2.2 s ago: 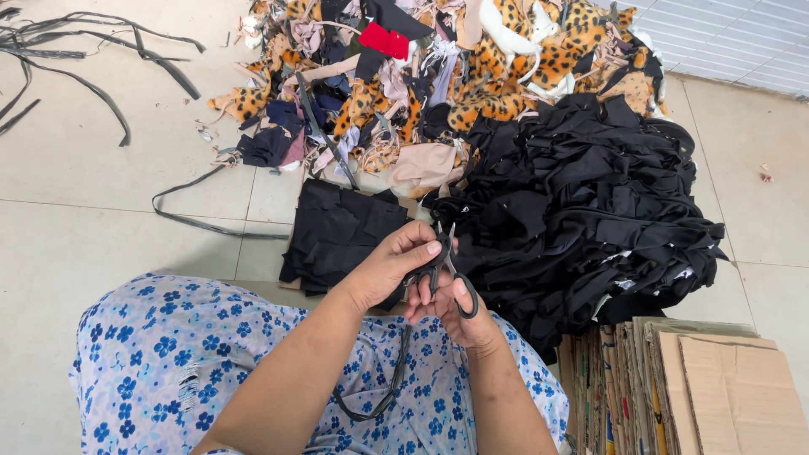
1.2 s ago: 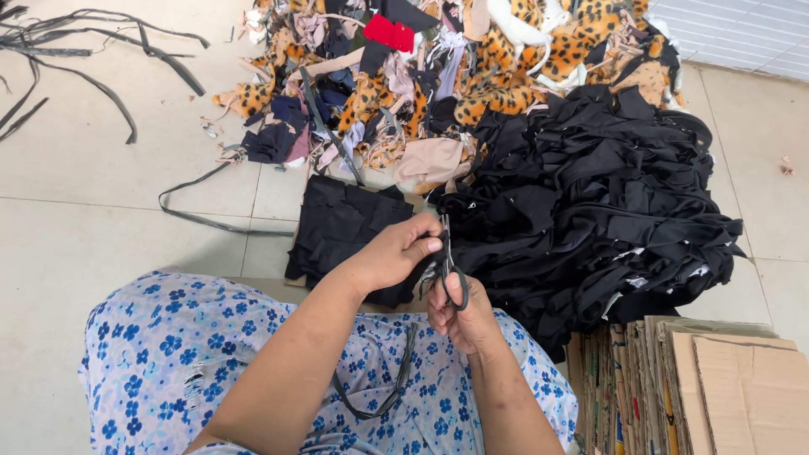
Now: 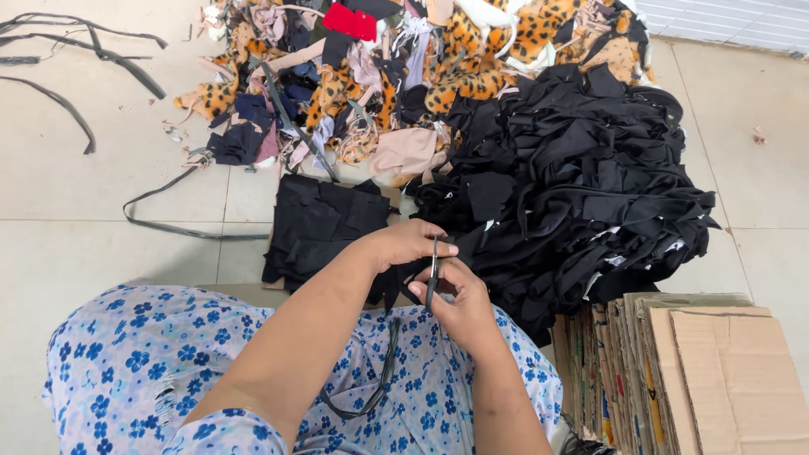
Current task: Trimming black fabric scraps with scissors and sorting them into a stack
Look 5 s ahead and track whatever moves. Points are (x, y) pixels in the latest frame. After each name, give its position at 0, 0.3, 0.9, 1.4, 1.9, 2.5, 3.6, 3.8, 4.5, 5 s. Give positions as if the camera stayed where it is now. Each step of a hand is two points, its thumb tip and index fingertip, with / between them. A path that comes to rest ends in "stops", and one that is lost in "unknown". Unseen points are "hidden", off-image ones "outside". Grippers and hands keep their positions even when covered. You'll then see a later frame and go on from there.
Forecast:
black-handled scissors: (434, 270) (457, 268) (441, 246) (448, 244) (479, 213) (421, 179) (307, 172) (303, 202) (389, 218) (370, 241)
narrow black fabric strip: (417, 263) (423, 208) (427, 223) (424, 226) (413, 210) (204, 229) (193, 196) (240, 214) (332, 243) (322, 249)
left hand: (454, 247)/(448, 250) (428, 210)/(428, 220) (434, 228)/(429, 213) (432, 228)/(440, 227) (431, 215)/(434, 204) (155, 160)/(194, 160) (155, 149)/(206, 146) (174, 156)/(226, 145) (288, 251)/(285, 248) (271, 247)/(273, 239)
right hand: (410, 283)/(415, 277) (443, 275)/(443, 303) (439, 249)/(424, 273) (441, 252)/(443, 281) (427, 225)/(459, 191) (387, 189)/(406, 178) (275, 182)/(294, 170) (275, 225)/(291, 199) (373, 228)/(388, 213) (378, 260)/(386, 238)

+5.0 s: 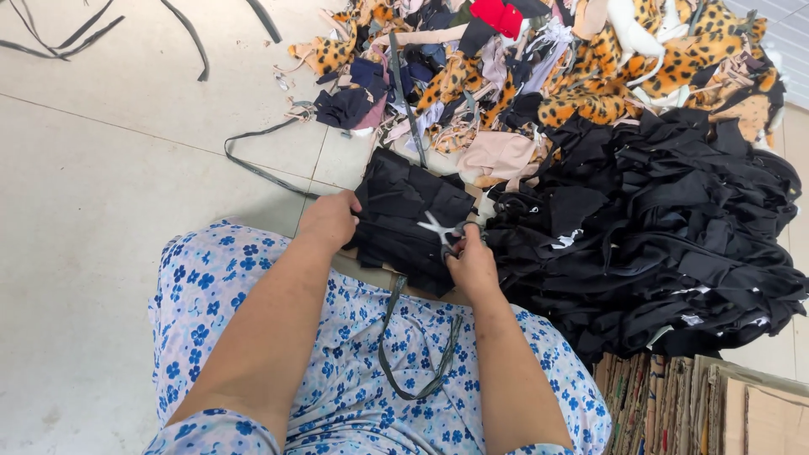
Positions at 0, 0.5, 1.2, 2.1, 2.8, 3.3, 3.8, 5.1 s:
black-handled scissors: (445, 235) (431, 213) (595, 219) (654, 247) (658, 249) (665, 262) (538, 254) (547, 237)
wide black fabric strip: hidden hidden (531, 229) (563, 238) (589, 234) (618, 205) (540, 202) (541, 224)
left hand: (353, 217)/(354, 210) (408, 235)/(403, 204) (526, 227)/(533, 220) (547, 237)/(545, 227) (574, 227)/(571, 242) (594, 177)/(586, 198) (510, 194)/(506, 208) (539, 218)/(541, 215)
right hand: (448, 255)/(461, 236) (404, 224)/(438, 208) (569, 219)/(591, 216) (641, 235)/(626, 230) (633, 240)/(621, 236) (640, 260)/(645, 274) (541, 257)/(512, 288) (535, 245)/(522, 266)

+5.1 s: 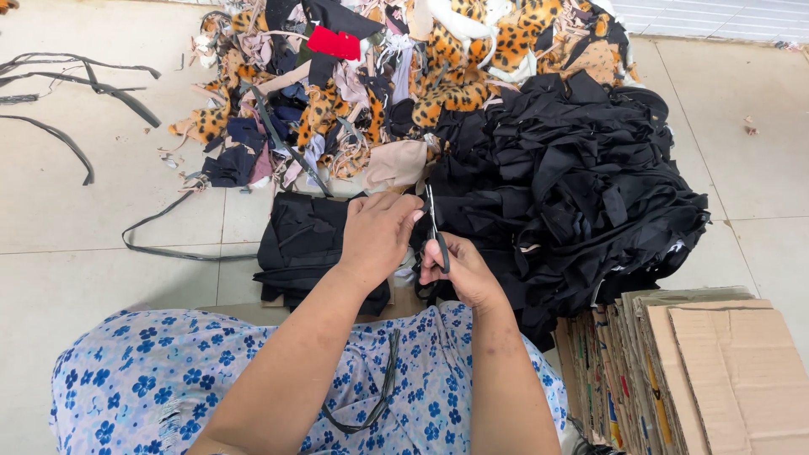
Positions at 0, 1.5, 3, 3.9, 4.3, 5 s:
black-handled scissors: (435, 227) (430, 192) (365, 228) (473, 118) (402, 203) (320, 187)
wide black fabric strip: (421, 217) (387, 226) (220, 184) (253, 205) (297, 213) (294, 229)
left hand: (416, 213)/(419, 210) (349, 256)/(349, 251) (174, 178)/(182, 179) (236, 208)/(244, 194) (280, 243)/(282, 250) (278, 262)/(278, 268)
right hand: (423, 238)/(425, 262) (388, 208)/(408, 185) (347, 251)/(364, 231) (444, 135)/(460, 128) (378, 216)/(398, 210) (315, 205)/(326, 183)

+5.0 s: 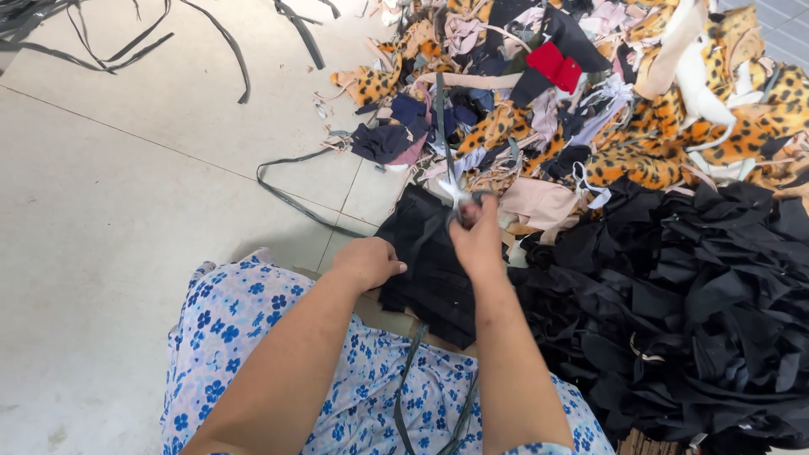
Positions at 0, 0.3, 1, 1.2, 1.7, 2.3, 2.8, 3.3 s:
black-handled scissors: (460, 200) (457, 179) (451, 212) (456, 210) (471, 219) (451, 258) (630, 326) (654, 355)
left hand: (401, 264)/(392, 266) (392, 265)/(381, 256) (395, 259)/(386, 251) (397, 271)/(386, 262) (407, 262)/(375, 241) (430, 297)/(430, 250) (567, 311)/(593, 304) (620, 287)/(619, 278)
right hand: (449, 216)/(467, 198) (454, 198)/(469, 180) (446, 224)/(458, 214) (437, 222)/(457, 213) (458, 231)/(480, 225) (428, 271)/(465, 260) (612, 318)/(594, 322) (656, 352)/(610, 365)

